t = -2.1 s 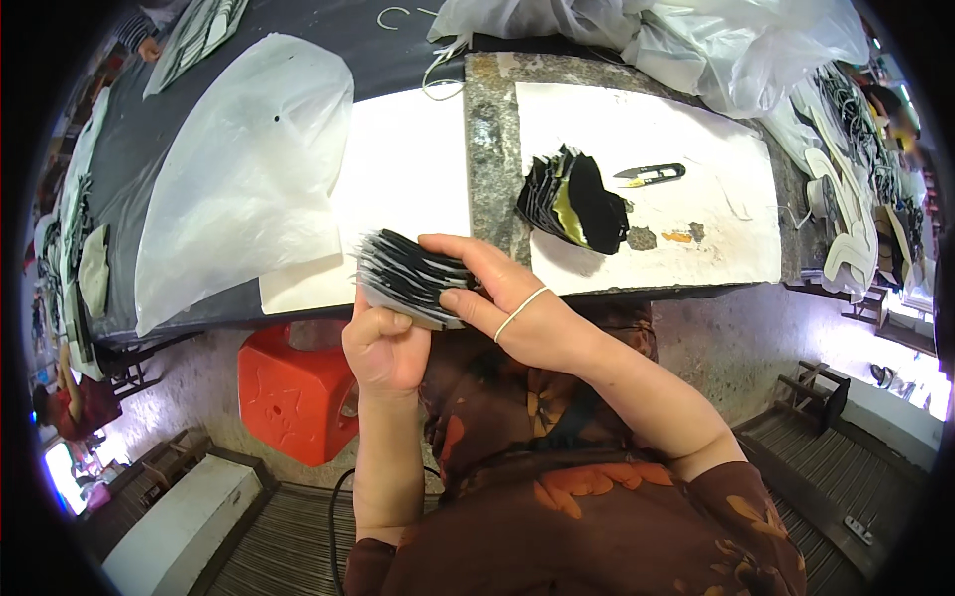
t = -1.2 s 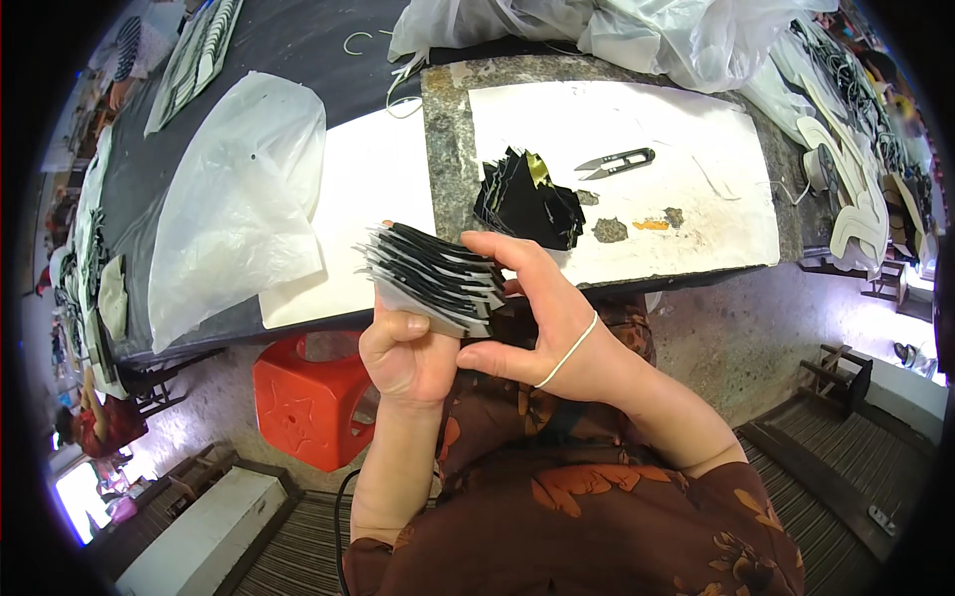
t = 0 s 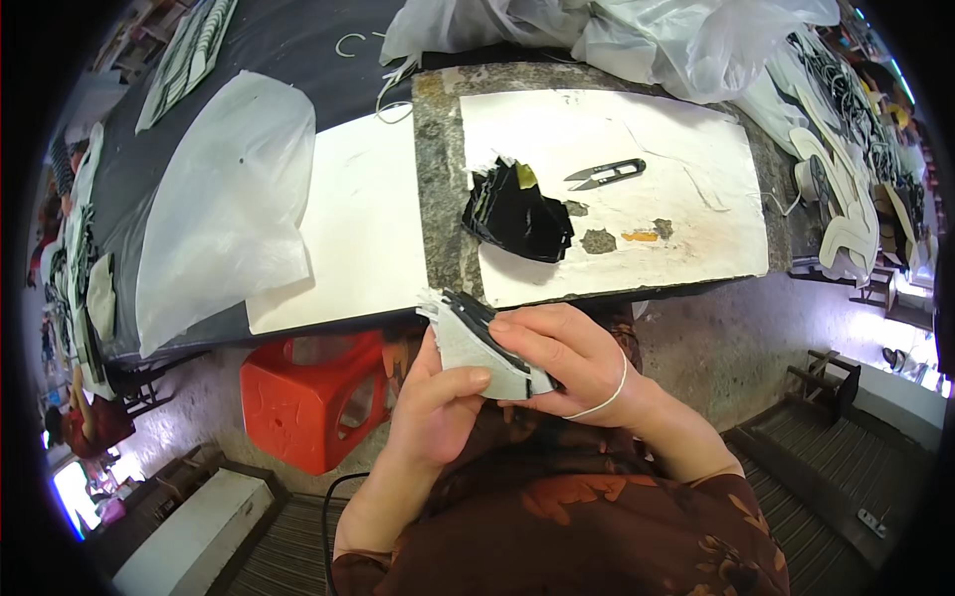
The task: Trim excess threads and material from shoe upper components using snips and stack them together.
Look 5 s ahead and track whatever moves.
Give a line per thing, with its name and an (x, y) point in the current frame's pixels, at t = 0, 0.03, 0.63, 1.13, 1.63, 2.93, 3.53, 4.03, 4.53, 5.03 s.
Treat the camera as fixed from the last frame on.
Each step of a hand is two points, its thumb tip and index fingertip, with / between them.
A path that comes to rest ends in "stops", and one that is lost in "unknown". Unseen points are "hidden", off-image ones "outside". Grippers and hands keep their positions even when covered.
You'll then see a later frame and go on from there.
stack of grey-and-black shoe upper pieces: (483, 350) (483, 349) (510, 305) (515, 250) (501, 233) (511, 211) (502, 222) (523, 218) (554, 239) (554, 271)
stack of black shoe upper pieces: (516, 213) (516, 213) (516, 213) (516, 213) (516, 213) (516, 213) (516, 213) (479, 202) (508, 214) (522, 224)
left hand: (471, 368)/(480, 316) (472, 368)/(480, 315) (520, 367)/(471, 253) (519, 297)/(481, 224) (484, 281)/(446, 215) (492, 240)/(463, 201) (487, 239)/(444, 208) (515, 238)/(452, 191) (553, 276)/(498, 202) (553, 317)/(509, 213)
right hand: (509, 401)/(496, 328) (510, 403)/(496, 327) (540, 354)/(545, 243) (543, 288)/(546, 207) (532, 266)/(542, 171) (528, 241)/(545, 176) (525, 230)/(533, 161) (549, 247)/(534, 165) (582, 286)/(555, 175) (589, 314)/(555, 176)

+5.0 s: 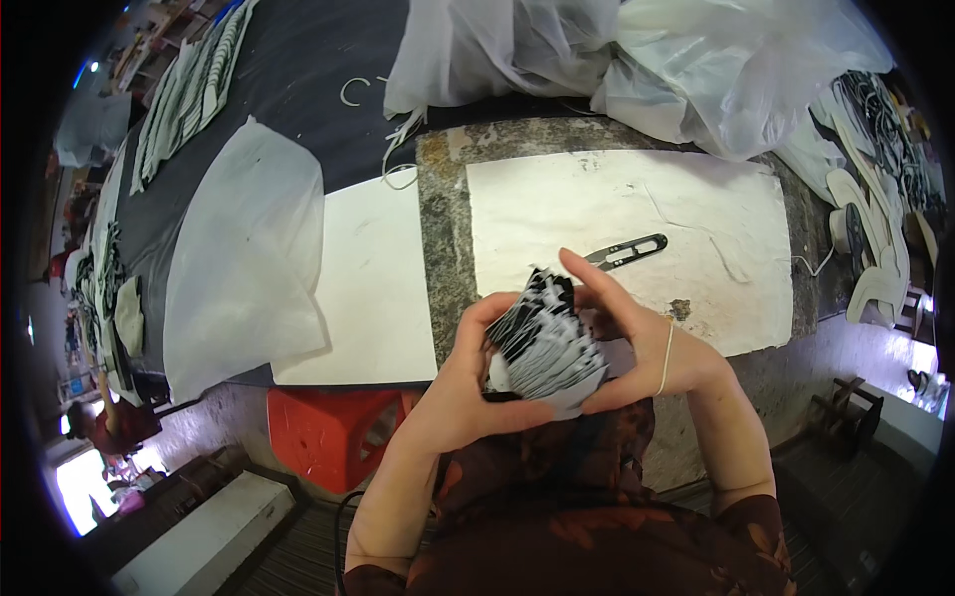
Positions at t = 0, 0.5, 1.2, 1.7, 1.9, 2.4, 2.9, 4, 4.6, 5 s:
stack of grey-and-black shoe upper pieces: (557, 368) (502, 391) (460, 424) (484, 378) (485, 384) (506, 353) (573, 271) (496, 340) (512, 348) (531, 329)
stack of black shoe upper pieces: (528, 313) (523, 333) (413, 384) (407, 363) (414, 368) (431, 342) (483, 277) (417, 351) (416, 356) (443, 337)
white elastic band: (666, 359) (666, 359) (666, 359) (666, 359) (666, 359) (666, 359) (589, 351) (487, 402) (530, 369) (500, 380)
left hand: (550, 416)/(517, 297) (491, 428)/(448, 296) (473, 474)/(384, 326) (484, 438)/(400, 281) (488, 453)/(422, 286) (499, 419)/(430, 266) (542, 388)/(532, 355) (440, 430)/(438, 425) (518, 409)/(506, 401) (466, 414)/(452, 414)
right hand: (587, 414)/(566, 259) (523, 453)/(513, 281) (473, 490)/(461, 313) (484, 462)/(481, 252) (486, 472)/(482, 261) (492, 429)/(505, 228) (573, 284)/(536, 241) (483, 405)/(490, 260) (505, 409)/(494, 289) (524, 377)/(507, 281)

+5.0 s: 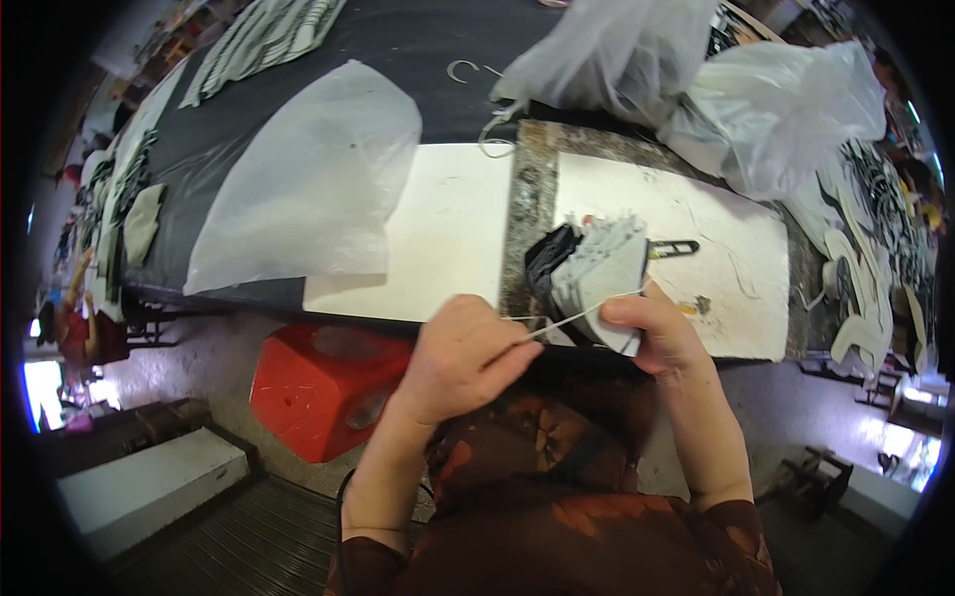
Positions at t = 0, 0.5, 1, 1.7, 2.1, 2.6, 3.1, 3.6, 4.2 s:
stack of grey-and-black shoe upper pieces: (604, 280) (610, 294) (590, 307) (528, 337) (514, 366) (481, 373) (477, 350) (469, 326) (490, 347)
stack of black shoe upper pieces: (548, 258) (553, 265) (542, 273) (552, 310) (552, 328) (540, 346) (535, 319) (518, 289) (543, 320)
white elastic band: (575, 316) (577, 324) (580, 328) (577, 354) (557, 351) (517, 336) (516, 317) (511, 310) (531, 325)
left hand: (530, 349)/(523, 342) (524, 343)/(517, 332) (517, 331)/(510, 294) (532, 380)/(511, 270) (505, 378)/(513, 270) (447, 382)/(522, 277) (419, 348)/(504, 289) (427, 326)/(484, 270) (448, 341)/(504, 280)
right hand: (603, 309)/(582, 245) (605, 321)/(585, 250) (580, 336)/(579, 258) (518, 399)/(550, 259) (561, 329)/(537, 269) (573, 347)/(537, 299) (565, 317)/(550, 291) (571, 303)/(552, 271) (579, 284)/(571, 292)

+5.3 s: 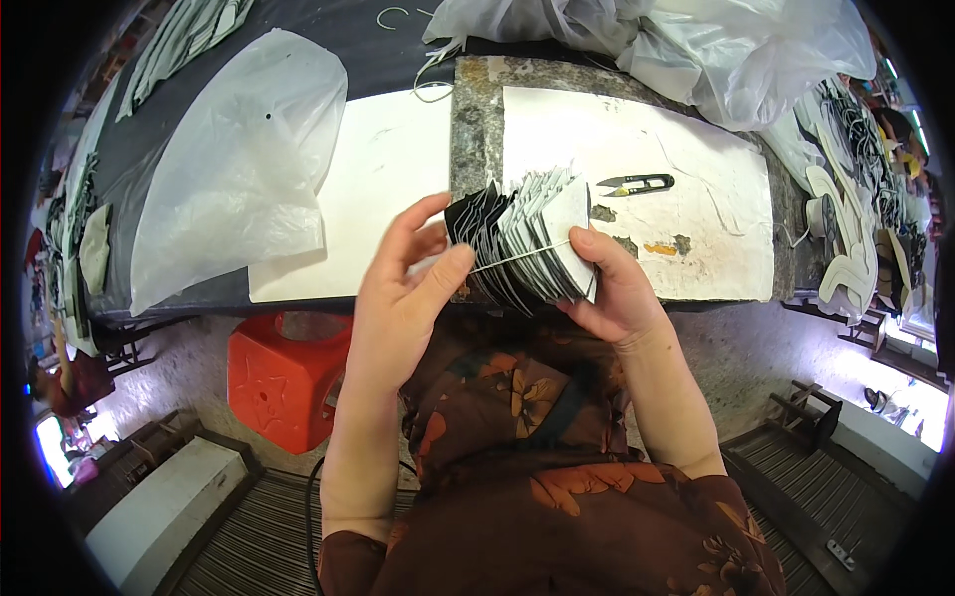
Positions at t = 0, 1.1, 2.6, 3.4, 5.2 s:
stack of grey-and-black shoe upper pieces: (545, 238) (538, 252) (542, 252) (548, 249) (281, 321)
stack of black shoe upper pieces: (473, 231) (482, 223) (477, 236) (478, 239) (242, 267)
white elastic band: (519, 256) (516, 253) (520, 251) (521, 236) (302, 370)
left hand: (468, 249)/(460, 204) (488, 238)/(480, 235) (480, 259)/(473, 245) (463, 279)/(459, 269) (290, 391)/(251, 266)
right hand: (569, 230)/(528, 204) (549, 256)/(511, 213) (559, 251)/(520, 213) (595, 229)/(541, 234) (304, 404)/(284, 222)

